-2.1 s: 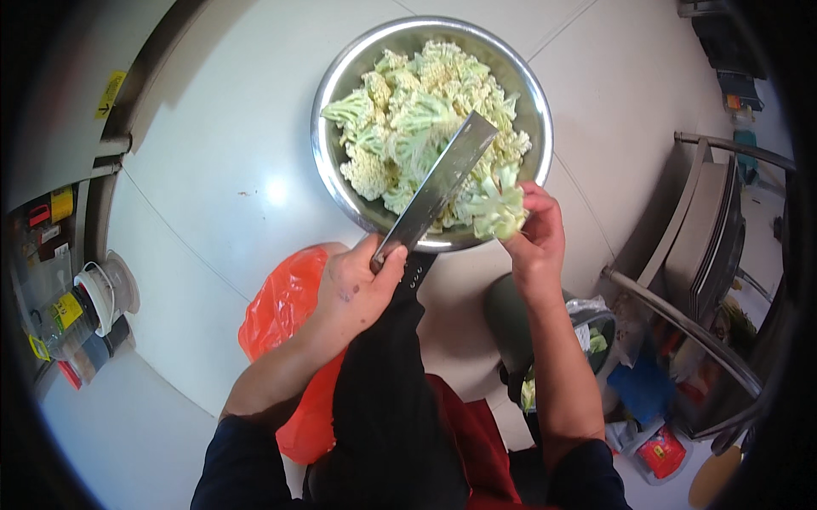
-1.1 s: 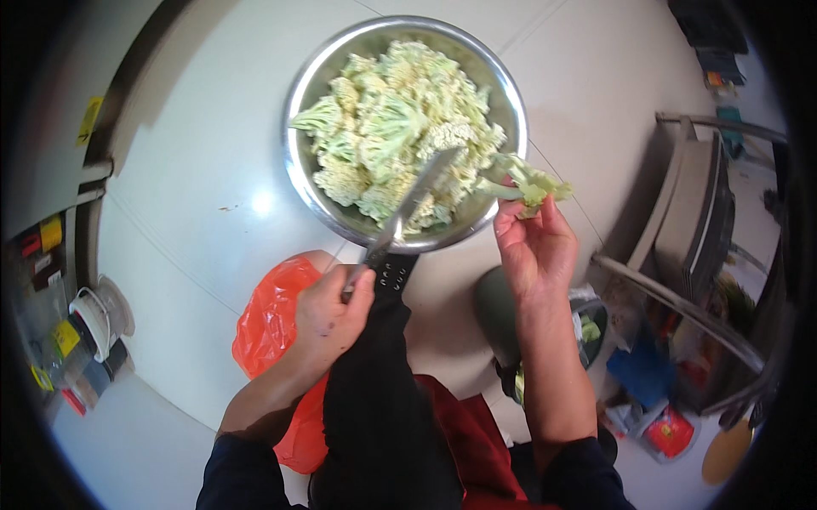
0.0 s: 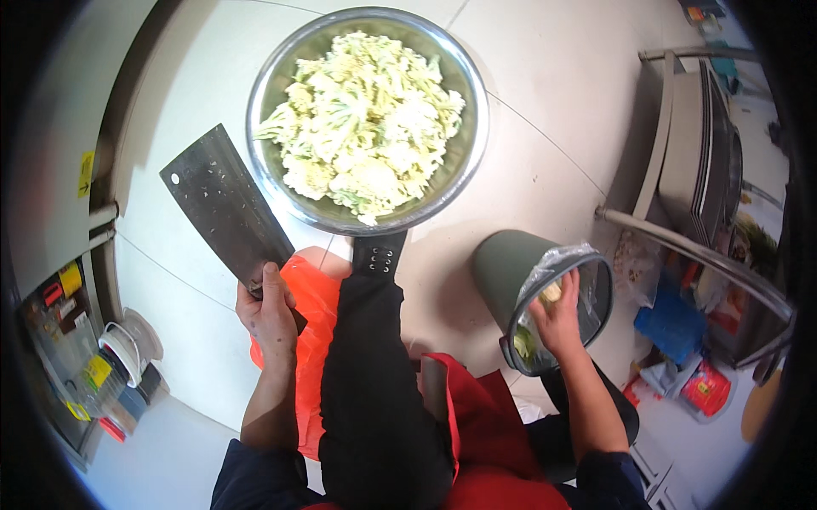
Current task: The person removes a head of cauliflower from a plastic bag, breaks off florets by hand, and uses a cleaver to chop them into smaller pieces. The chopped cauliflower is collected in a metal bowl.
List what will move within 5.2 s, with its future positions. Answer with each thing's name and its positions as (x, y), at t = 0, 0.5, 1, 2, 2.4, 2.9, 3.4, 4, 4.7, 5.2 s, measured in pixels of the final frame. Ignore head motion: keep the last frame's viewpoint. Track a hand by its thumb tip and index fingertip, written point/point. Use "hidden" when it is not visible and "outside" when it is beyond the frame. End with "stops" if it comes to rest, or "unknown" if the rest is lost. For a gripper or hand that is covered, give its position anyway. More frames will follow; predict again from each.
cleaver with wooden handle: (230, 210) (215, 165) (223, 121) (457, 78) outside (659, 2) (735, 178) (699, 301) (643, 388) (640, 384)
metal bowl of cauliflower: (366, 121) (366, 121) (381, 138) (542, 258) (568, 279) stops
slender cauliflower floret: hidden hidden hidden hidden hidden (625, 232) (652, 284) (668, 279) (658, 282) (662, 288)
left hand: (267, 263)/(273, 269) (231, 194)/(241, 187) (226, 158)/(251, 149) (448, 145)/(441, 139) (592, 61)/(536, 19) (671, 133)/(632, 116) (671, 256)/(663, 223) (651, 284)/(680, 277) (613, 351)/(651, 341) (607, 349)/(647, 341)
right hand: (536, 302)/(564, 265) (514, 135)/(526, 123) (518, 113)/(513, 107) (624, 315)/(616, 297) (648, 282)/(659, 243) (611, 243)/(622, 224) (671, 284)/(662, 255) (670, 298)/(674, 255) (663, 299)/(660, 250) (667, 307)/(664, 255)

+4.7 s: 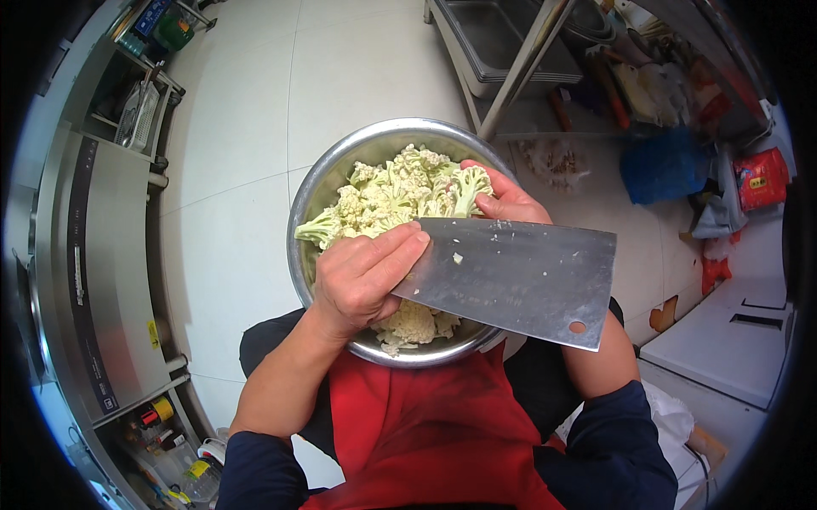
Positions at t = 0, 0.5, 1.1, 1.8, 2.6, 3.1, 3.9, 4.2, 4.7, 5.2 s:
cleaver with wooden handle: (504, 278) (501, 276) (504, 280) (501, 266) (505, 244) (458, 158) (520, 262) (518, 256) (519, 254) (526, 242)
slender cauliflower floret: (470, 189) (470, 190) (474, 192) (469, 205) (463, 208) (465, 219) (492, 186) (489, 188) (477, 201) (467, 204)
left hand: (405, 265)/(418, 238) (403, 267)/(420, 239) (405, 269)/(426, 239) (406, 267)/(426, 239) (408, 257)/(432, 226) (417, 244)/(419, 232) (414, 264)/(443, 231) (419, 265)/(443, 233) (425, 265)/(447, 235) (429, 256)/(445, 224)
right hand: (477, 196)/(459, 167) (477, 199)/(459, 168) (480, 198)/(466, 170) (475, 210)/(454, 185) (485, 216)/(462, 188) (473, 220)/(452, 198) (495, 195)/(486, 161) (490, 201)/(485, 163) (485, 210)/(476, 177) (490, 211)/(462, 184)

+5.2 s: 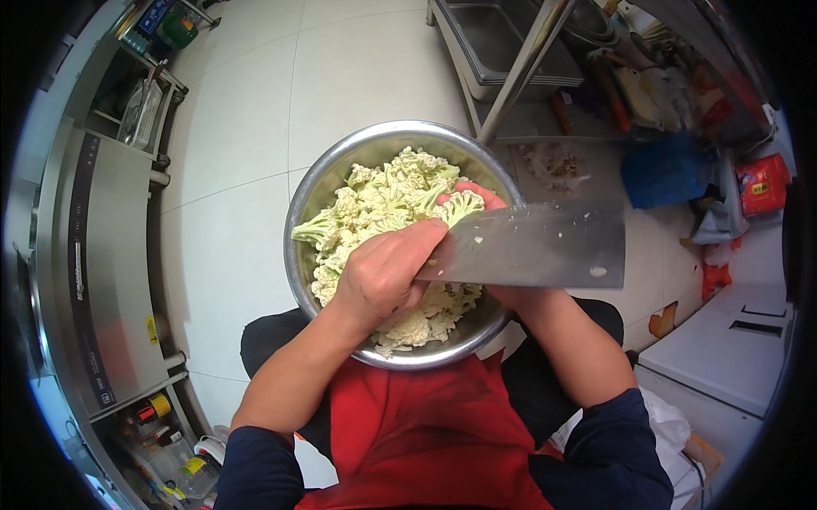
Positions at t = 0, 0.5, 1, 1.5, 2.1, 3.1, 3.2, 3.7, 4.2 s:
cleaver with wooden handle: (521, 246) (407, 130) (419, 134) (378, 112) (279, 114) (198, 176) (196, 178) (246, 149) (479, 221)
slender cauliflower floret: (462, 207) (473, 217) (445, 207) (413, 178) hidden hidden hidden hidden hidden
broad cauliflower floret: hidden hidden hidden hidden hidden (339, 226) (341, 223) (416, 180) (440, 174)
left hand: (423, 258)/(439, 227) (400, 218)/(396, 215) (443, 218)/(427, 200) (412, 194)/(404, 178) (313, 161)/(313, 168) (227, 197)/(236, 199) (225, 197)/(235, 200) (275, 199)/(283, 197) (370, 250)/(393, 216)
right hand: (484, 214)/(458, 187) (479, 221)/(456, 195) (450, 221)/(450, 192) (450, 213)/(456, 198) (439, 213)/(435, 192) (367, 223)/(348, 200) (367, 223)/(351, 198) (430, 201)/(414, 148) (480, 175)/(448, 157)

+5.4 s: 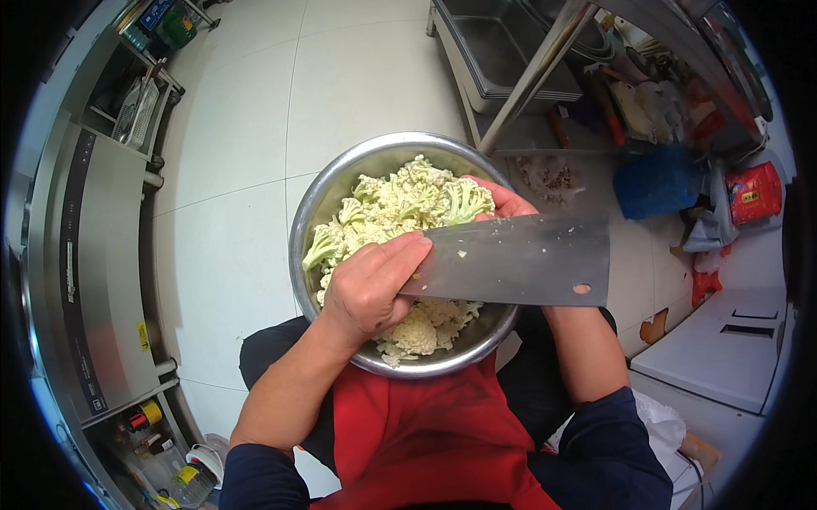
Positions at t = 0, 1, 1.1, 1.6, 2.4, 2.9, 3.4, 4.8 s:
cleaver with wooden handle: (506, 260) (443, 151) (446, 157) (530, 263) (528, 253) (524, 236) (450, 156) (528, 264)
broad cauliflower floret: (468, 201) (485, 218) (485, 213) (487, 197) (480, 208) (471, 211) (484, 214) (475, 207)
left hand: (399, 276)/(428, 243) (408, 229)/(415, 201) (407, 227)/(416, 197) (416, 274)/(453, 237) (417, 274)/(453, 236) (428, 257)/(457, 222) (410, 225)/(415, 192) (413, 278)/(452, 247)
right hand: (475, 218)/(457, 178) (490, 226)/(473, 188) (492, 221)/(476, 183) (496, 209)/(487, 172) (506, 207)/(482, 183) (495, 210)/(474, 187) (496, 211)/(472, 190) (487, 212)/(459, 186)

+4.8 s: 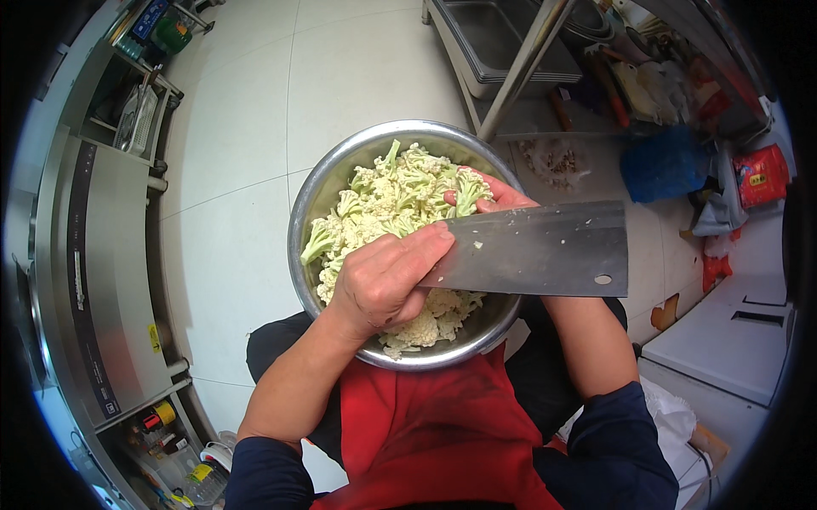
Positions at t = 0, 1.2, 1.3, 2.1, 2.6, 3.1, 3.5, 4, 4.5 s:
cleaver with wooden handle: (526, 251) (511, 212) (486, 203) (396, 131) (423, 132) (385, 138) (329, 134) (293, 135) (249, 152)
broad cauliflower floret: (470, 194) (463, 201) (462, 202) (477, 204) (453, 204) (426, 198) hidden hidden hidden
left hand: (408, 269)/(445, 236) (420, 243)/(447, 205) (421, 240)/(439, 206) (404, 206)/(403, 210) (442, 220)/(429, 203) (416, 203)/(412, 198) (352, 169)/(353, 181) (322, 178)/(327, 188) (281, 178)/(288, 188)
right hand: (481, 198)/(454, 173) (478, 201)/(456, 188) (473, 208)/(455, 192) (485, 201)/(465, 186) (457, 220)/(457, 184) (459, 247)/(446, 242) (464, 200)/(464, 178) (441, 229)/(437, 199) (468, 184)/(471, 159)

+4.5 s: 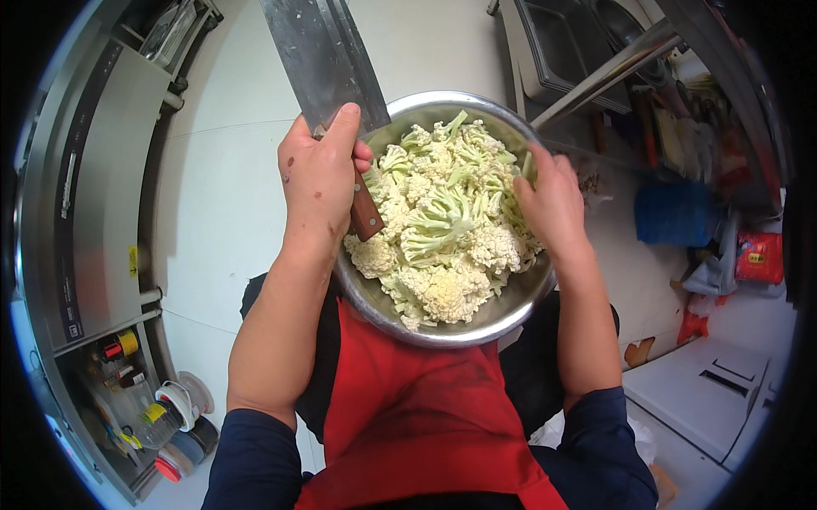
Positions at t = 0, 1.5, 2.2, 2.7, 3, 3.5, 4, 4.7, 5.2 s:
cleaver with wooden handle: (327, 69) (356, 72) (536, 161) (563, 232) (563, 233) (561, 224) (568, 216) (564, 208) (565, 254)
branching cauliflower floret: hidden (500, 157) (520, 202) (519, 171) (521, 172) (527, 176) (520, 172) (526, 171) (522, 180)
left hand: (355, 106)/(356, 120) (379, 126)/(379, 136) (461, 197)/(483, 175) (463, 226)/(504, 197) (470, 229)/(506, 202) (467, 225)/(502, 199) (469, 221)/(506, 195) (463, 213)/(505, 190) (467, 236)/(514, 215)
right hand: (522, 174)/(530, 152) (514, 185)/(496, 131) (534, 181)/(511, 162) (551, 190)/(526, 162) (545, 194)/(528, 163) (563, 184)/(530, 163) (557, 183)/(526, 161) (544, 185)/(530, 164) (533, 190)/(521, 164)

